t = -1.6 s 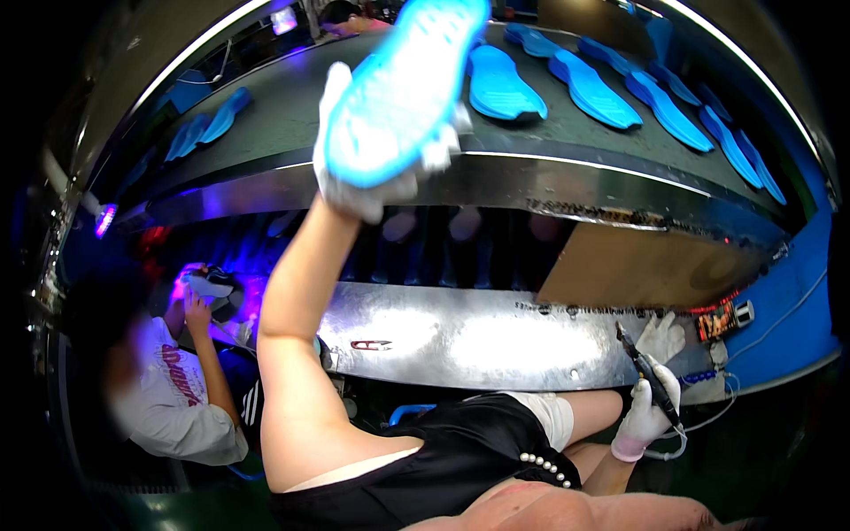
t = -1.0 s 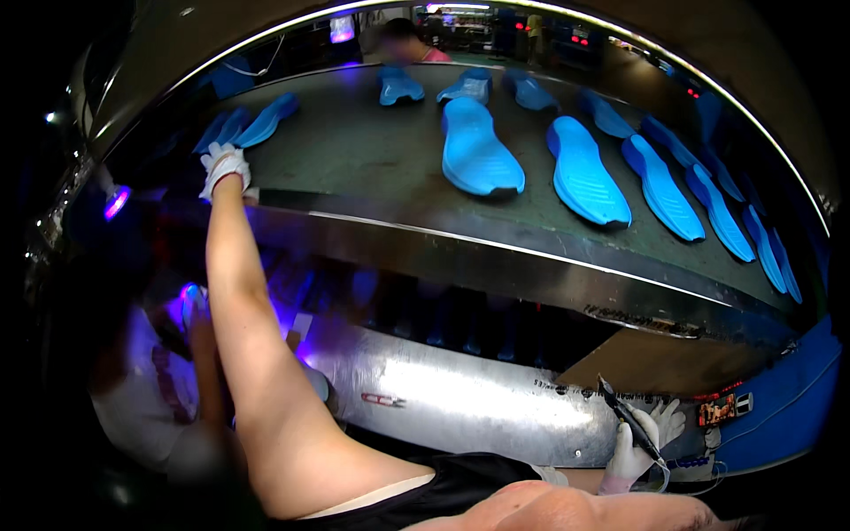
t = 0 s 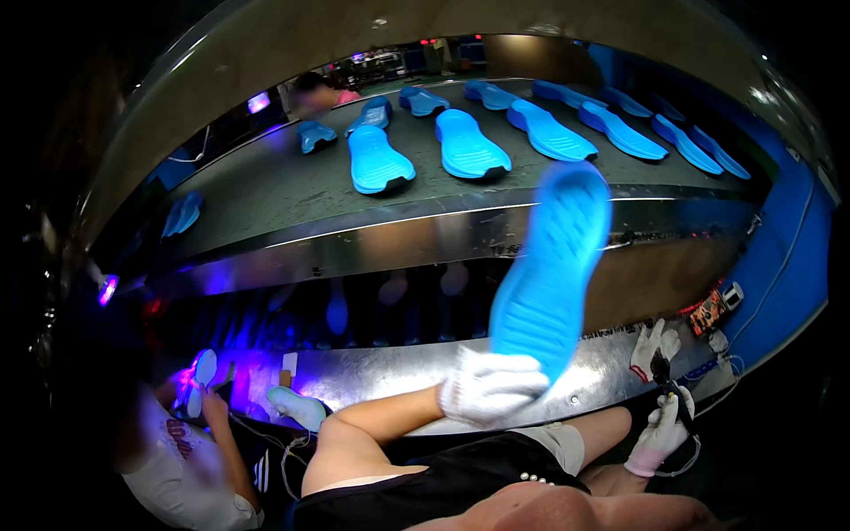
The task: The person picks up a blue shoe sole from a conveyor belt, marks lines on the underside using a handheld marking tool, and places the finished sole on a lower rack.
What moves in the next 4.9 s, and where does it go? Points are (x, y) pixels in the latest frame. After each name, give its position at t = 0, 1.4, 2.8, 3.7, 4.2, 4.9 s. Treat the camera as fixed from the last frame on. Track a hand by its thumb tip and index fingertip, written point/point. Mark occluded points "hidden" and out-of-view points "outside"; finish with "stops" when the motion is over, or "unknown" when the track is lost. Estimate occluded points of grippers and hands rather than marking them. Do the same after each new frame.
blue shoe sole: (551, 272) (593, 359) (595, 363) (477, 260) (318, 168) (318, 168)
black brush tool with tube: (672, 389) (586, 390) (584, 402) (620, 410) (593, 364) (563, 338)
left hand: (513, 398)/(530, 392) (553, 350)/(589, 359) (563, 364)/(603, 330) (405, 237)/(488, 246) (221, 209)/(223, 198) (194, 232)/(188, 229)
right hand: (672, 397)/(677, 386) (579, 384)/(588, 377) (584, 411)/(585, 394) (598, 413)/(614, 397) (585, 375)/(590, 357) (558, 349)/(560, 330)

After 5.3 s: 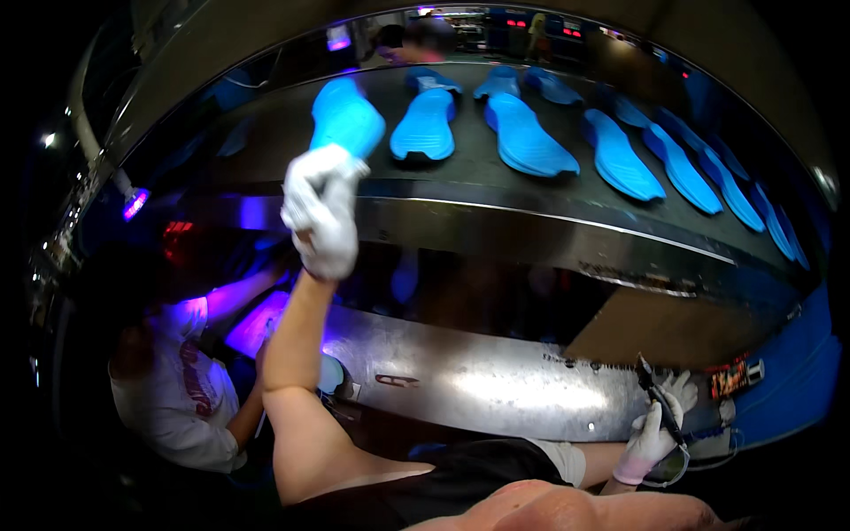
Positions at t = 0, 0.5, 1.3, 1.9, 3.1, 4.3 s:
blue shoe sole: (345, 123) (623, 385) (604, 396) (631, 379) (635, 389) (466, 124)
black brush tool with tube: (660, 398) (671, 449) (635, 423) (646, 420) (619, 438) (615, 405)
left hand: (355, 165)/(350, 163) (581, 436)/(589, 432) (585, 378)/(607, 407) (603, 361)/(632, 380) (600, 382)/(645, 356) (304, 101)/(307, 106)
right hand: (657, 408)/(667, 394) (670, 448)/(676, 440) (627, 420)/(632, 420) (618, 420)/(631, 414) (617, 447)/(620, 428) (603, 411)/(617, 395)

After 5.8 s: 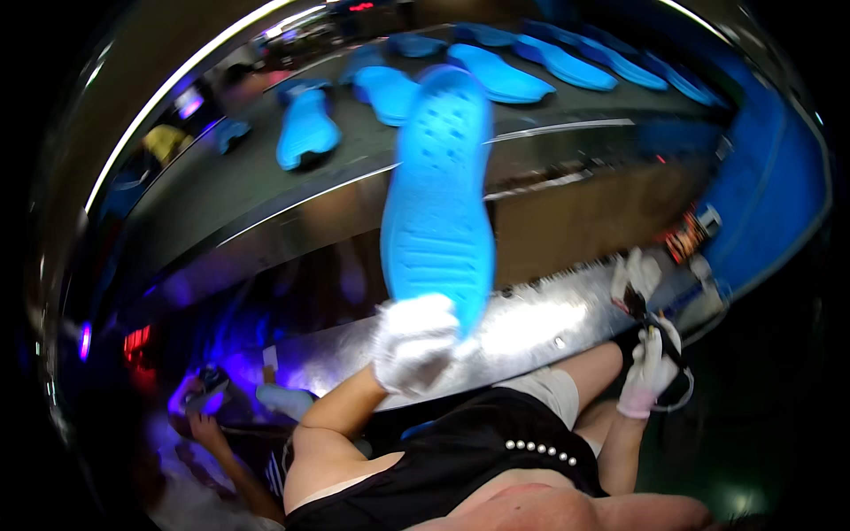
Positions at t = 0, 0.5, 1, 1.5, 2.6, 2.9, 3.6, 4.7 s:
blue shoe sole: (438, 206) (528, 312) (555, 312) (541, 292) (568, 320) (561, 302) (576, 281) (220, 180)
black brush tool with tube: (656, 332) (622, 326) (593, 307) (584, 307) (558, 350) (561, 354) (575, 331) (600, 309)
left hand: (467, 343)/(465, 344) (497, 318)/(512, 312) (524, 302)/(566, 317) (513, 290)/(550, 293) (546, 277)/(560, 288) (516, 322)/(556, 260) (526, 238)/(579, 258) (495, 340)/(504, 352)
right hand: (655, 333)/(658, 319) (620, 328)/(620, 322) (577, 316)/(584, 310) (556, 313)/(565, 302) (555, 368)/(552, 350) (566, 364)/(562, 349) (574, 331)/(577, 319) (611, 311)/(605, 307)

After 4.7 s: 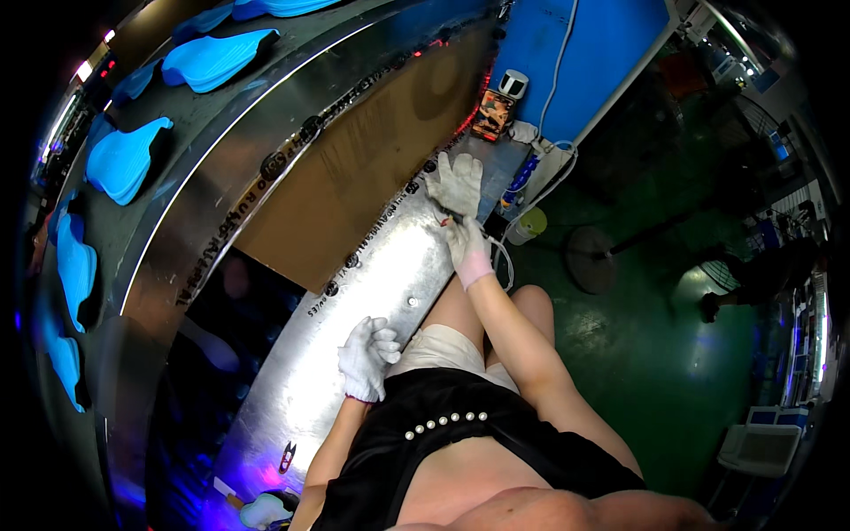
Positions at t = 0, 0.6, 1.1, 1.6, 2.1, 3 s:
left hand: (364, 320)/(381, 325) (387, 277)/(398, 276) (373, 272)/(382, 278) (387, 270)/(387, 274) (411, 311)/(408, 314) (407, 306)/(411, 318)
right hand: (468, 217)/(460, 215) (424, 270)/(390, 277) (418, 305)/(391, 300) (515, 232)/(506, 229) (512, 112)/(514, 111) (518, 99)/(517, 101)

